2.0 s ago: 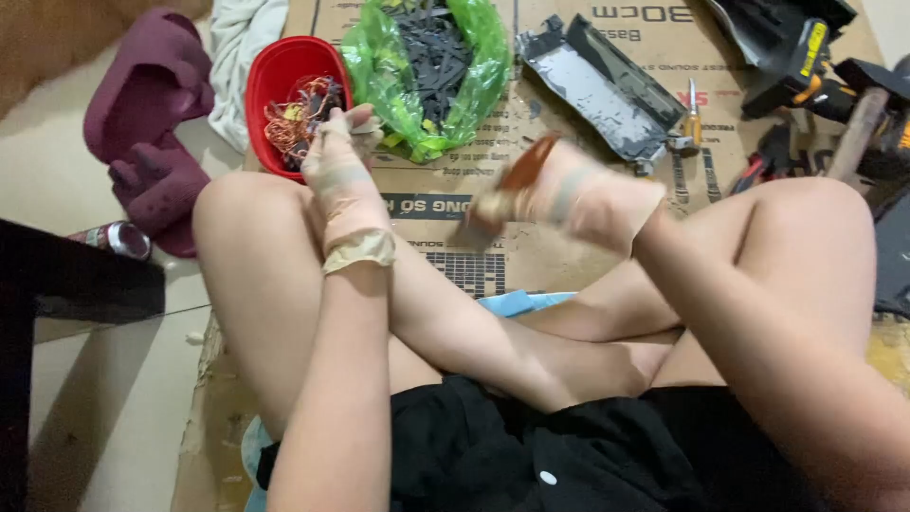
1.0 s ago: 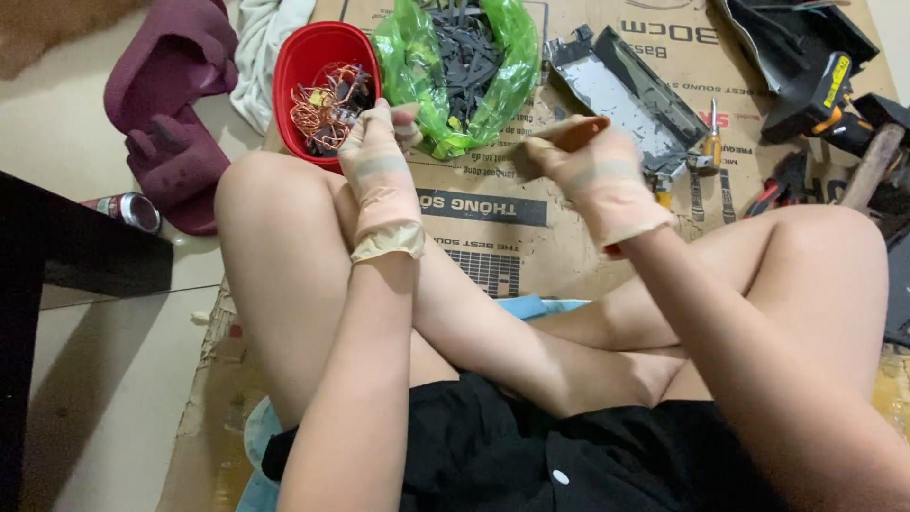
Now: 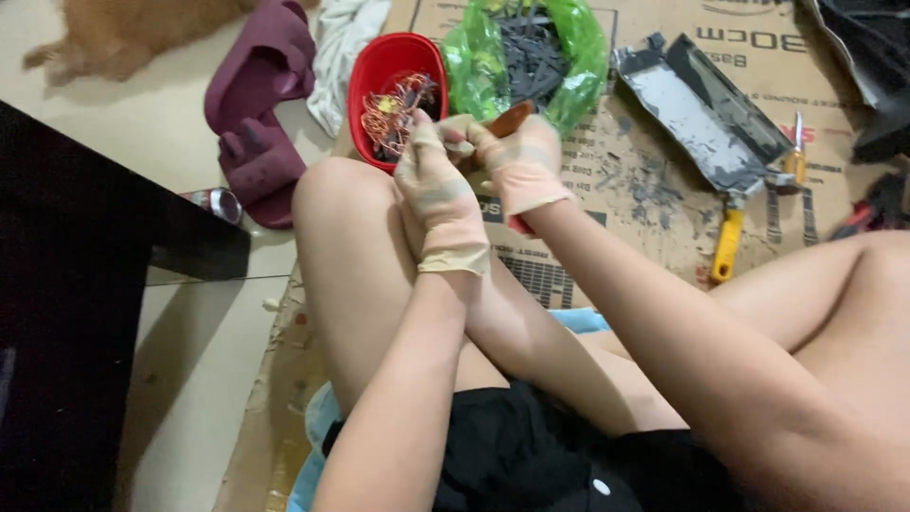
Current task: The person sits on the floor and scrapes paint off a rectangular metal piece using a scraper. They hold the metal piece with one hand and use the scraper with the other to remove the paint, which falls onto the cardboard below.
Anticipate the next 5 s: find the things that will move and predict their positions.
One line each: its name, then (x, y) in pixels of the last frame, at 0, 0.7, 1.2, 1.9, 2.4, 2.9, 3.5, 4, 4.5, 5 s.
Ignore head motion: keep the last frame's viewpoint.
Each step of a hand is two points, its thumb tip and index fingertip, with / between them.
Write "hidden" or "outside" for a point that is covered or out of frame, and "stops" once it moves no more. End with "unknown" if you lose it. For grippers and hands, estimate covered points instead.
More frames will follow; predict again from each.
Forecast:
paintbrush with orange handle: (495, 129) (648, 137) (690, 160) (714, 223) (773, 152) (730, 147) (705, 125) (673, 118) (812, 116) (784, 144)
rectangular metal casing with gray coating: (700, 114) (700, 114) (596, 81) (638, 85) (578, 121) (544, 116) (535, 113) (539, 117) (585, 123) (625, 195)
left hand: (416, 113)/(459, 136) (458, 105)/(486, 133) (599, 119)/(570, 143) (556, 113)/(558, 135) (524, 159)/(522, 183) (504, 154)/(508, 171) (497, 154)/(499, 176) (502, 152)/(500, 177) (535, 156)/(533, 184) (556, 201)/(538, 210)
right hand: (466, 127)/(491, 137) (626, 127)/(645, 131) (723, 148)/(741, 157) (703, 228)/(729, 229) (746, 163)/(762, 159) (703, 153)/(728, 143) (677, 127)/(697, 116) (652, 126)/(683, 109) (793, 113)/(809, 109) (797, 179)/(792, 176)

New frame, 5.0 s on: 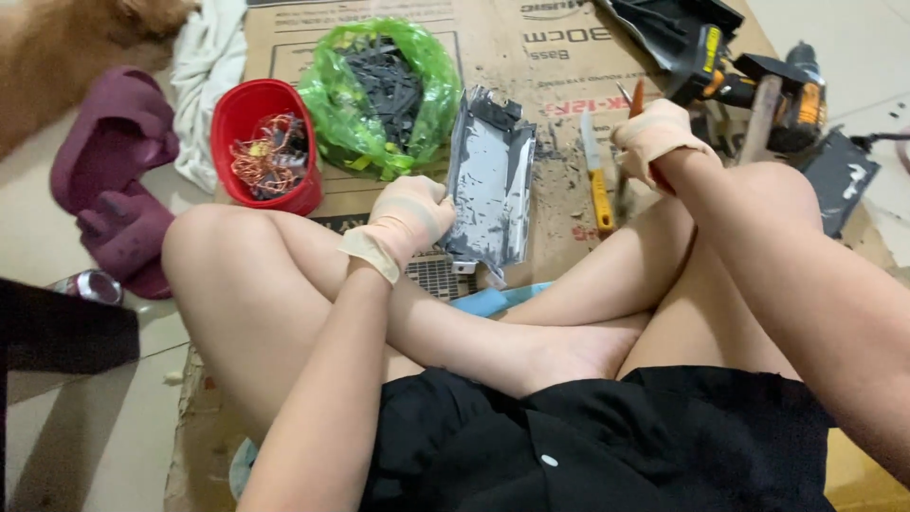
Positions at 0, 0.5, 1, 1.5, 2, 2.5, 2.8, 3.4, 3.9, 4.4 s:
paintbrush with orange handle: (633, 125) (623, 132) (666, 109) (640, 109) (618, 112) (594, 165) (577, 185) (591, 173) stops
rectangular metal casing with gray coating: (489, 181) (492, 177) (487, 177) (480, 185) (474, 183) (472, 190) (476, 193) stops
small screwdriver used as scraper: (626, 100) (626, 100) (626, 100) (626, 100) (626, 100) (626, 100) (626, 100) (645, 130) (645, 131) (640, 145)
knife with yellow handle: (596, 174) (573, 171) (530, 143) stops
left hand: (447, 202)/(436, 214) (449, 200)/(439, 211) (445, 201)/(435, 212) (449, 205)/(439, 217) (439, 207)/(431, 218) (438, 212)/(427, 221) (440, 217)/(429, 228) (437, 222)/(424, 235) (444, 219)/(430, 232) (446, 217)/(433, 226)
right hand: (641, 149)/(639, 148) (613, 153)/(626, 155) (657, 105)/(659, 133) (630, 109)/(635, 111) (624, 101)/(620, 116) (595, 152)/(587, 146) (598, 172)/(595, 178) (642, 164)/(658, 154) (634, 163)/(649, 155) (625, 160)/(642, 158)

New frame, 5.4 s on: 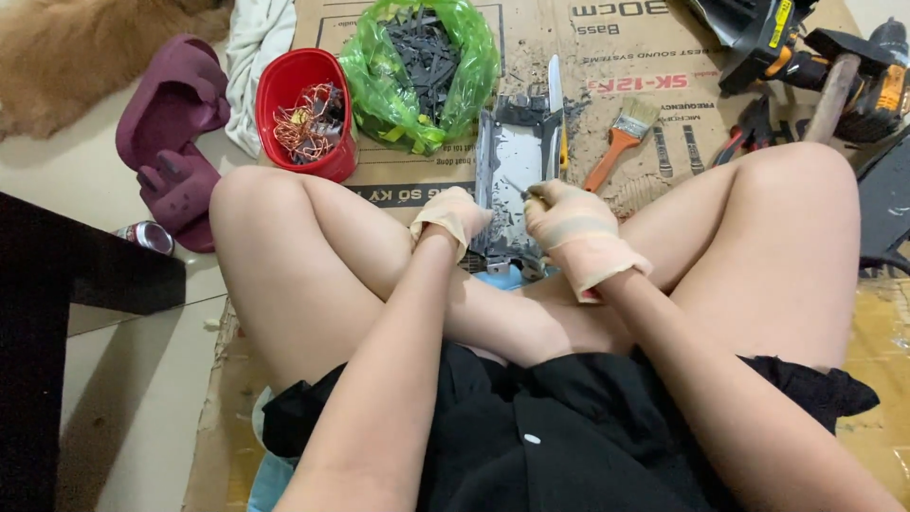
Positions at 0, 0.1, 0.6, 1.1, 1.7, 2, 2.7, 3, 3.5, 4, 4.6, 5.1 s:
right hand: (531, 201)/(536, 192) (517, 207)/(522, 199) (493, 188)/(503, 190) (501, 214)/(511, 208) (503, 205)/(512, 201) (509, 191)/(508, 194) (502, 208)/(518, 203) (525, 196)/(522, 196) (529, 197)/(525, 206) (527, 205)/(539, 206) (524, 212)/(530, 210) (514, 221)/(519, 205)

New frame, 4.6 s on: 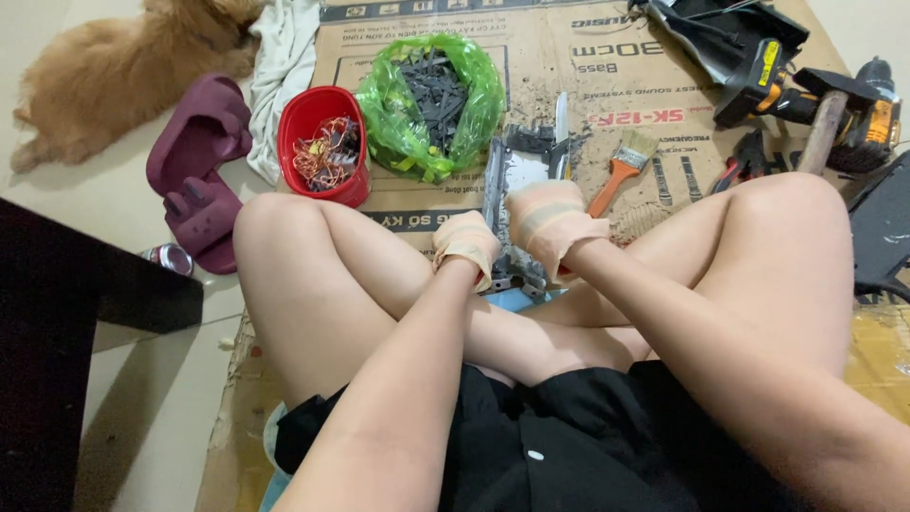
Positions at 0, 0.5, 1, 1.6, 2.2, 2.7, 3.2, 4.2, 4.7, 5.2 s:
small screwdriver used as scraper: hidden hidden hidden (519, 187) (514, 192) (507, 155) hidden hidden (494, 165) (494, 164)
right hand: (530, 233)/(535, 230) (520, 241)/(525, 226) (527, 222)/(529, 225) (513, 205)/(512, 196) (511, 203)/(510, 194) (502, 193)/(505, 164) (486, 166)/(503, 169) (493, 164)/(503, 171) (489, 173)/(491, 168) (490, 184)/(493, 181)

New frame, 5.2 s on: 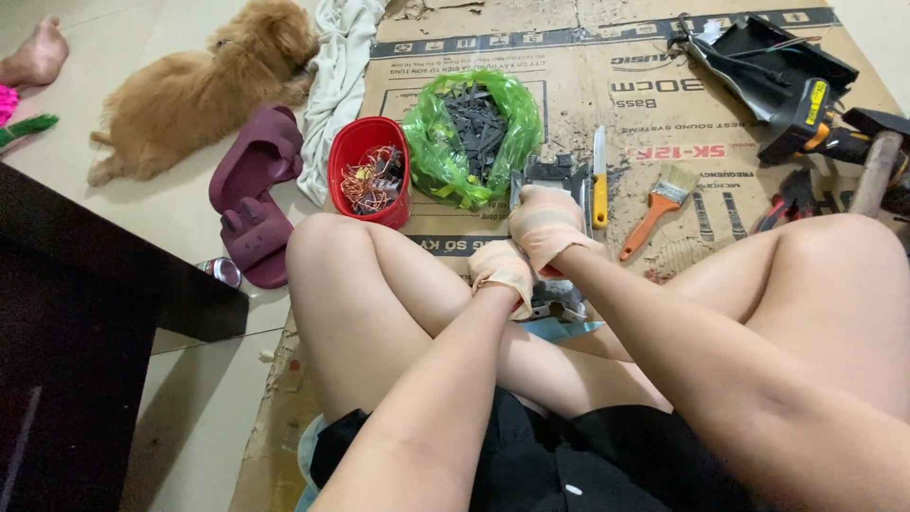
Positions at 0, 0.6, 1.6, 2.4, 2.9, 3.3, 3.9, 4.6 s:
rectangular metal casing with gray coating: (549, 235) (548, 233) (548, 235) (550, 217) stops
small screwdriver used as scraper: (526, 193) (526, 193) hidden (602, 210) (577, 250) (561, 250) hidden hidden
left hand: (519, 266)/(510, 266) (510, 265)/(508, 265) (511, 272)/(497, 269) (512, 245)/(512, 241) (511, 231)/(509, 213) (536, 241)/(518, 219) (531, 262)/(508, 233) (534, 263)/(510, 238)
right hand: (521, 212)/(523, 208) (524, 196)/(530, 184) (518, 208)/(517, 198) (602, 217)/(611, 209) (568, 254)/(577, 245) (563, 266)/(566, 271) (569, 270)/(568, 275) (558, 270)/(566, 274)

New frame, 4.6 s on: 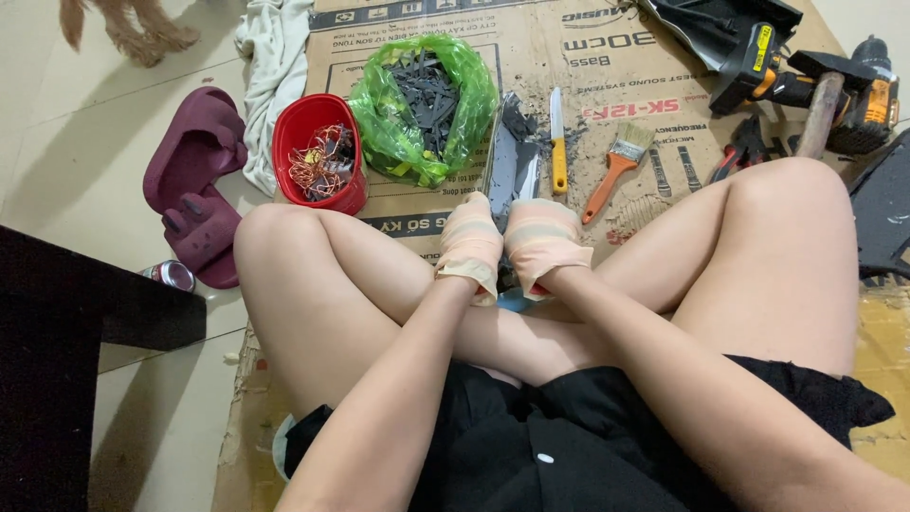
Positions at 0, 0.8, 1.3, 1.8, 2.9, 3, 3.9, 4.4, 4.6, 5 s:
left hand: (494, 232)/(470, 208) (490, 233)/(472, 207) (483, 229)/(470, 208) (483, 241)/(467, 216) (485, 236)/(461, 211) (477, 232)/(462, 213) (474, 234)/(458, 213) stops
right hand: (520, 237)/(529, 240) (520, 181)/(531, 187) (506, 209)/(521, 217) (536, 175)/(534, 180) (525, 223)/(527, 225) (525, 224)/(527, 228) (529, 233)/(528, 233) (531, 230)/(525, 228) (542, 246)/(535, 243) (543, 256)/(533, 252)

